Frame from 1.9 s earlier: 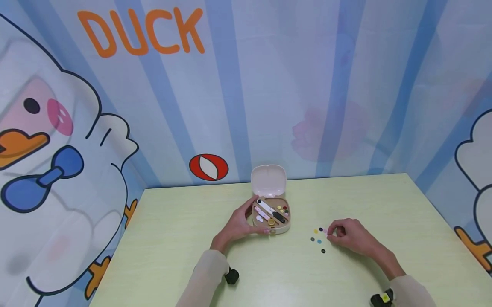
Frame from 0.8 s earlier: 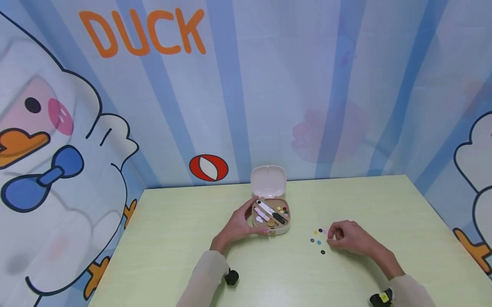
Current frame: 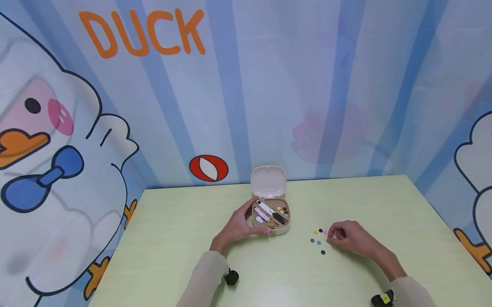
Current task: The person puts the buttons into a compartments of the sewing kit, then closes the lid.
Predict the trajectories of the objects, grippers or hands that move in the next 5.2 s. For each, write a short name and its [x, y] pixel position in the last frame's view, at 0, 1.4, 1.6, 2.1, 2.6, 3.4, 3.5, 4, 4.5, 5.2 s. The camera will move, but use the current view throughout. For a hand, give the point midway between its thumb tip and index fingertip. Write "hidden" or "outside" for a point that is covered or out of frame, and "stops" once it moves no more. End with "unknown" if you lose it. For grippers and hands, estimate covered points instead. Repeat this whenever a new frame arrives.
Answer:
pale pink button: [326, 236] [324, 233] [321, 229] [307, 217] [291, 209] [282, 204] stops
right hand: [321, 233] [318, 228] [315, 224] [301, 213] [287, 205] [278, 200] [278, 201] [278, 200] [278, 199] [292, 199]

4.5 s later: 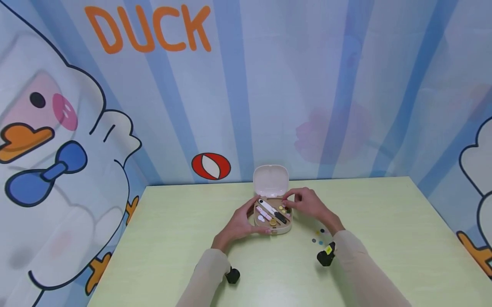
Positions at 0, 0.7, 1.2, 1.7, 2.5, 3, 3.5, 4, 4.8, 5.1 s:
white button: [325, 237] [325, 237] [325, 237] [325, 237] [325, 237] [325, 234] [326, 231] [320, 225] [297, 210] [292, 208]
right hand: [280, 198] [294, 198] [305, 208] [315, 220] [318, 227] [318, 228] [320, 226] [314, 219] [293, 205] [289, 203]

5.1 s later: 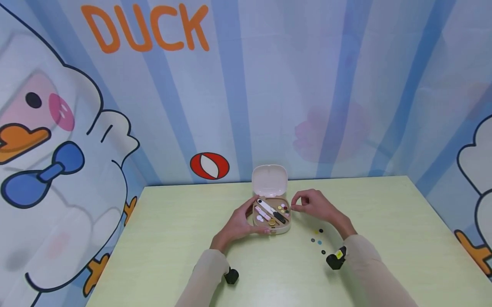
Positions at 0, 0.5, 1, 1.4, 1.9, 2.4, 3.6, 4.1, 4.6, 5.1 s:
right hand: [288, 203] [284, 201] [281, 201] [280, 200] [281, 198] [295, 201] [315, 227] [316, 227] [317, 227] [313, 225]

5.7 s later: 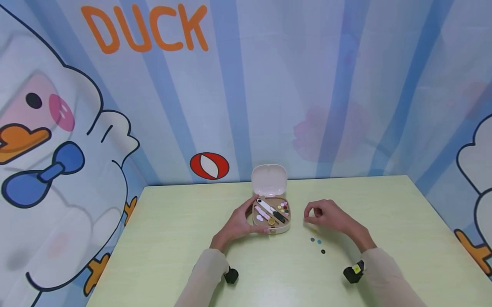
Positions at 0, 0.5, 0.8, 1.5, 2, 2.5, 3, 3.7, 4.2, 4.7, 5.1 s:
dark purple button: [304, 219] [294, 213] [288, 210] [282, 207] stops
right hand: [300, 214] [290, 209] [284, 206] [280, 204] [278, 202] [282, 200] [293, 204] [305, 218] [309, 223] stops

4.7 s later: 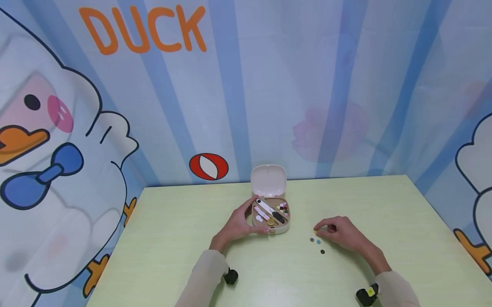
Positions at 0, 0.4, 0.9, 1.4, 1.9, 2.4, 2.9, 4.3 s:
yellow button: [315, 232] [315, 232] [315, 233] [316, 234] [312, 230] [301, 218] [288, 213] [283, 212]
right hand: [310, 226] [309, 226] [310, 228] [310, 228] [308, 224] [296, 213] [284, 208] [282, 205]

